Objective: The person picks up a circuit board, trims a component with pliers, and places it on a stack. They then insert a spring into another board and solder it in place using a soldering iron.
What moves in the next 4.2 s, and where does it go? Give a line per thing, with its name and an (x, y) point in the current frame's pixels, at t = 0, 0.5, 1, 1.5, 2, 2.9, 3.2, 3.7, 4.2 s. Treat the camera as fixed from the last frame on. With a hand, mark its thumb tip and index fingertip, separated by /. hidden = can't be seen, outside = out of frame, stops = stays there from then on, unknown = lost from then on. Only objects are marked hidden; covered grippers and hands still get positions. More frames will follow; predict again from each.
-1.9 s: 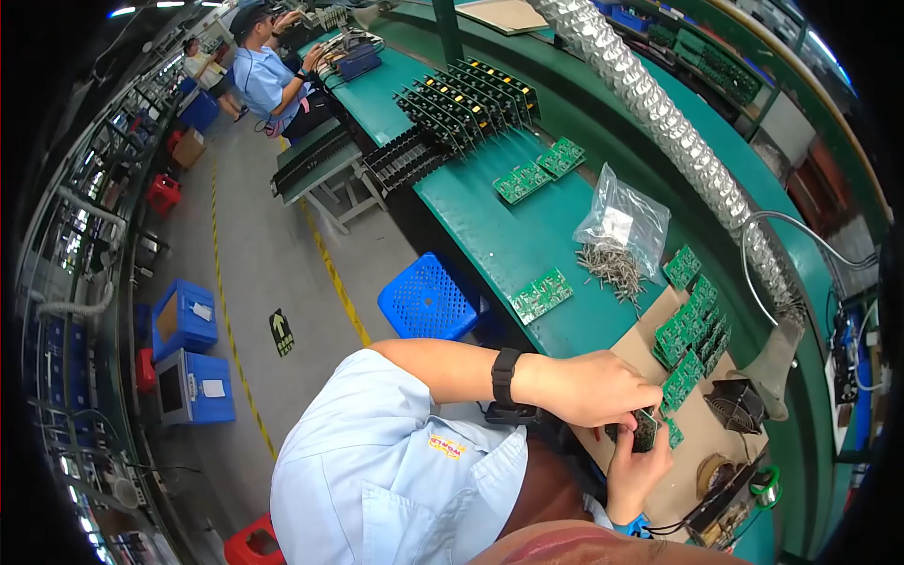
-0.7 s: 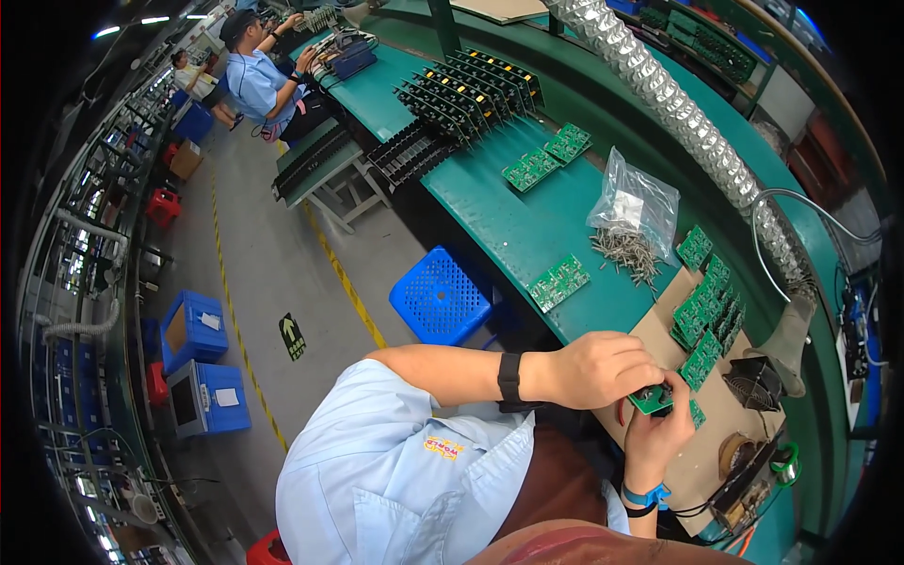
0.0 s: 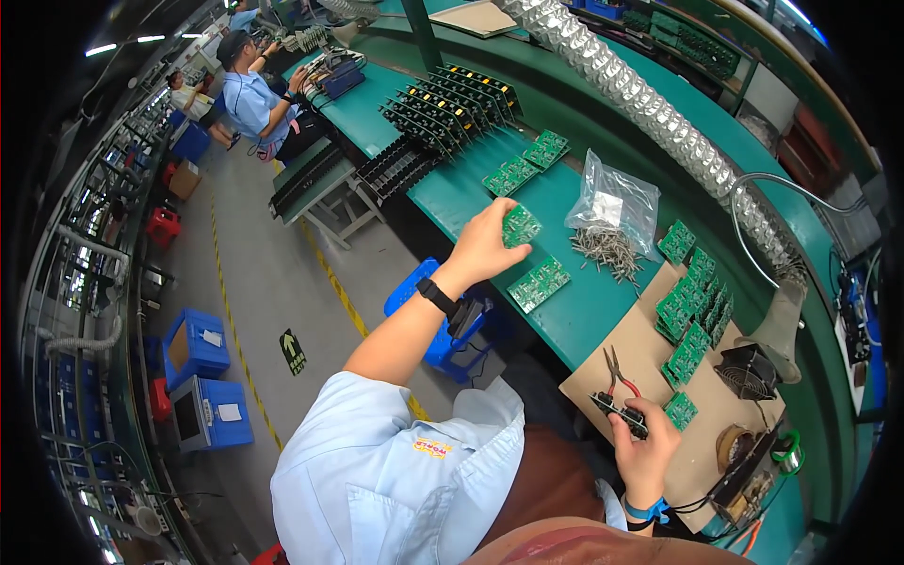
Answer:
green circuit board: (520, 225) (517, 229) (508, 239) stops
pair of green circuit boards: (620, 412) (622, 413) (635, 396) (660, 406) (647, 413) (649, 370) (647, 370) (633, 352) (555, 303)
left hand: (530, 248)/(515, 208) (524, 241)/(515, 203) (620, 389)/(642, 367) (643, 412)/(668, 393) (643, 406)/(664, 395) (646, 369)/(662, 323) (640, 380)/(654, 332) (638, 377)/(647, 324) (565, 291)/(581, 287)
right hand: (614, 416)/(632, 406) (614, 417)/(634, 402) (625, 412)/(679, 370) (636, 407)/(663, 395) (636, 403)/(659, 399) (636, 383)/(665, 366) (645, 385)/(670, 352) (628, 391)/(660, 325) (652, 428)/(670, 388)

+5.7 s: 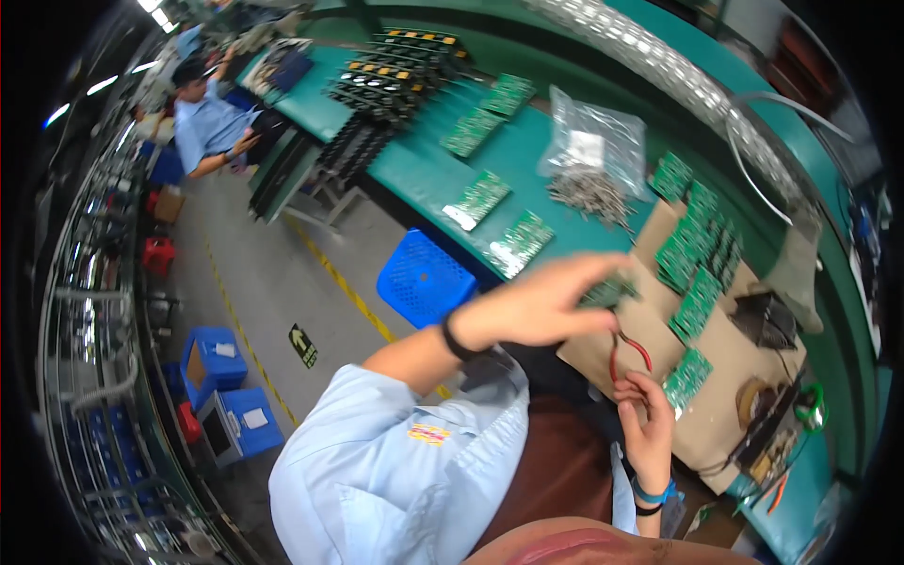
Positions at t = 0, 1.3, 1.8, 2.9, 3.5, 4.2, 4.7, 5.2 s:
pair of green circuit boards: (607, 291) (452, 171) (461, 172) (440, 182) stops
left hand: (610, 326)/(629, 258) (463, 186)/(436, 150) (479, 191)/(443, 144) (516, 365)/(527, 348) (513, 361)/(524, 338) (301, 213)/(347, 267) (360, 188)/(403, 253) (414, 198)/(457, 271)
right hand: (628, 404)/(634, 377) (631, 412)/(632, 389) (628, 415)/(629, 392) (599, 421)/(597, 401) (580, 429)/(577, 407) (592, 426)/(593, 402) (602, 422)/(600, 396) (607, 425)/(604, 398)

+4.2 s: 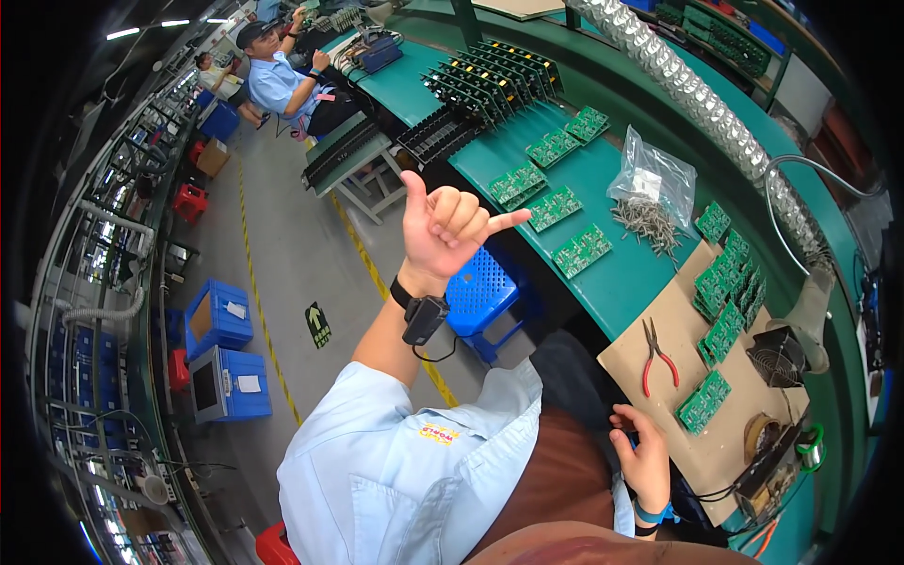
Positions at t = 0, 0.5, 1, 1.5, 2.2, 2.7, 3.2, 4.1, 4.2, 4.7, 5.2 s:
red-handled pliers: (655, 355) (655, 355) (655, 355) (655, 355) (655, 355) (655, 355) (655, 355) (655, 355) (655, 356) (642, 330) (653, 324)
left hand: (400, 168)/(432, 228) (466, 159)/(490, 227) (521, 176)/(537, 252) (586, 219)/(579, 287) (636, 271)/(629, 324) (665, 336)/(662, 325) (629, 320)/(643, 295) (649, 353)/(668, 328) (642, 358)/(671, 334) (630, 332)/(642, 320) (641, 331)/(661, 312)
right hand: (616, 433)/(620, 410) (626, 430)/(627, 404) (631, 432)/(632, 405) (635, 438)/(637, 412) (639, 436)/(644, 411) (660, 440)/(663, 422) (699, 451)/(699, 442) (705, 432)/(707, 423) stops

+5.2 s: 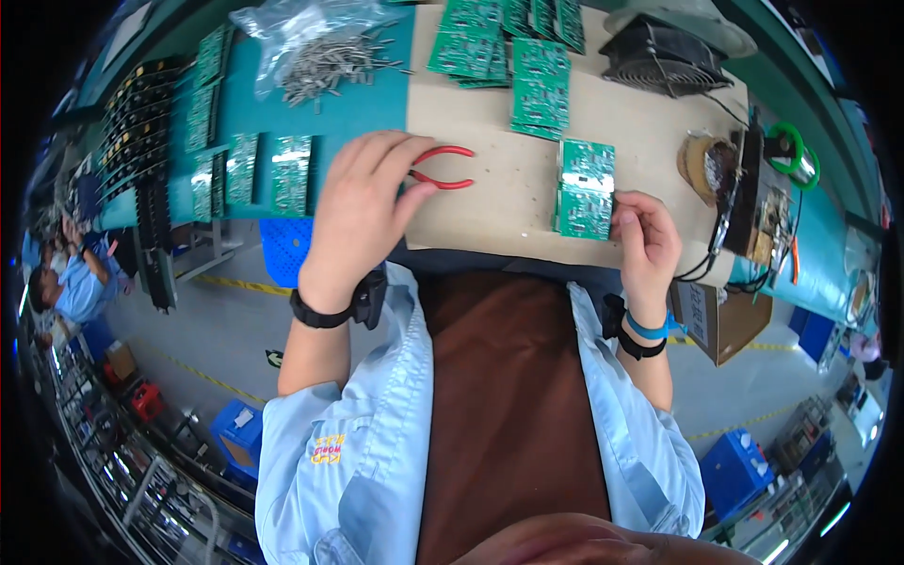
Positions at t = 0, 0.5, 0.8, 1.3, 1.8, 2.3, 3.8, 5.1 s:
green circuit board: (466, 42) (466, 42) (466, 42) (466, 42) (472, 45) (478, 48) (257, 40) (237, 45)
left hand: (423, 182)/(424, 142) (431, 192)/(428, 148) (430, 205)/(429, 150) (384, 186)/(377, 93) (458, 92)/outside (469, 81)/outside (250, 75)/outside (302, 179)/(268, 129)

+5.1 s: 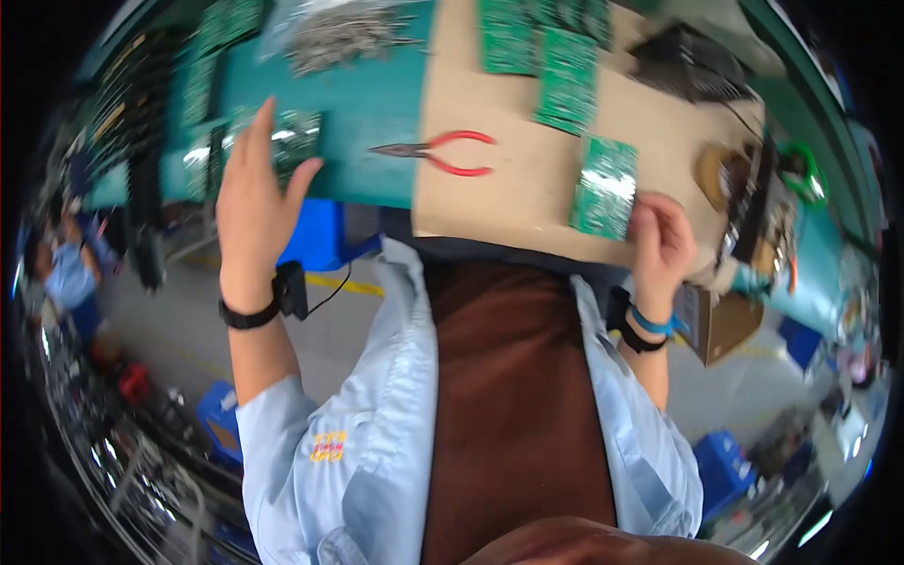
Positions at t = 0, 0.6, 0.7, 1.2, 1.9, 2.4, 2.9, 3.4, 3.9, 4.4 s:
green circuit board: (295, 145) (424, 164) (544, 209) (621, 206) (611, 185) stops
small wire-lead component: hidden hidden hidden hidden hidden hidden (564, 197) (581, 180) (594, 209) (625, 233)
left hand: (309, 152)/(276, 95) (429, 203)/(421, 106) (541, 255)/(557, 143) (603, 268)/(623, 187) (420, 69)/(431, 50) (452, 81)/(453, 65) (524, 178)/(517, 163) (539, 168)/(534, 151) (541, 182)/(535, 190) (570, 213)/(564, 224)
right hand: (644, 209)/(641, 197) (637, 228)/(637, 207) (620, 245)/(621, 212) (621, 219)/(648, 178) (629, 215)/(641, 187) (657, 236)/(664, 211) (588, 225)/(600, 222) (597, 204)/(608, 192) (603, 221)/(611, 211) (620, 238)/(633, 223)

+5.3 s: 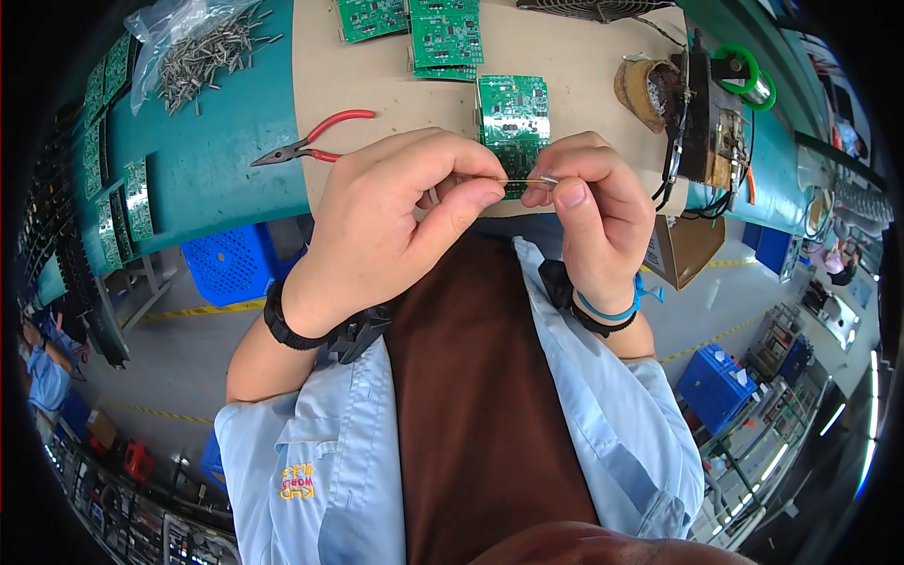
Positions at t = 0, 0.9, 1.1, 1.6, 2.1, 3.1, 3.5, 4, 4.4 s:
small wire-lead component: (541, 181) (544, 183) (543, 184) (542, 188) (540, 189) (530, 179) (528, 183) (522, 177) (520, 185)
left hand: (487, 185)/(488, 177) (481, 189)/(481, 191) (480, 192)/(479, 196) (481, 189)/(476, 184) (480, 202)/(476, 203) (469, 189)/(458, 182) (476, 201)/(461, 194) (468, 193)/(463, 199) (471, 195)/(464, 196)
right hand: (559, 183)/(546, 177) (537, 191)/(552, 176) (537, 190)/(553, 176) (535, 194)/(549, 177) (536, 192)/(551, 179) (534, 185)/(547, 174) (534, 182)/(553, 177) (524, 185)/(543, 183) (519, 189)/(537, 176)

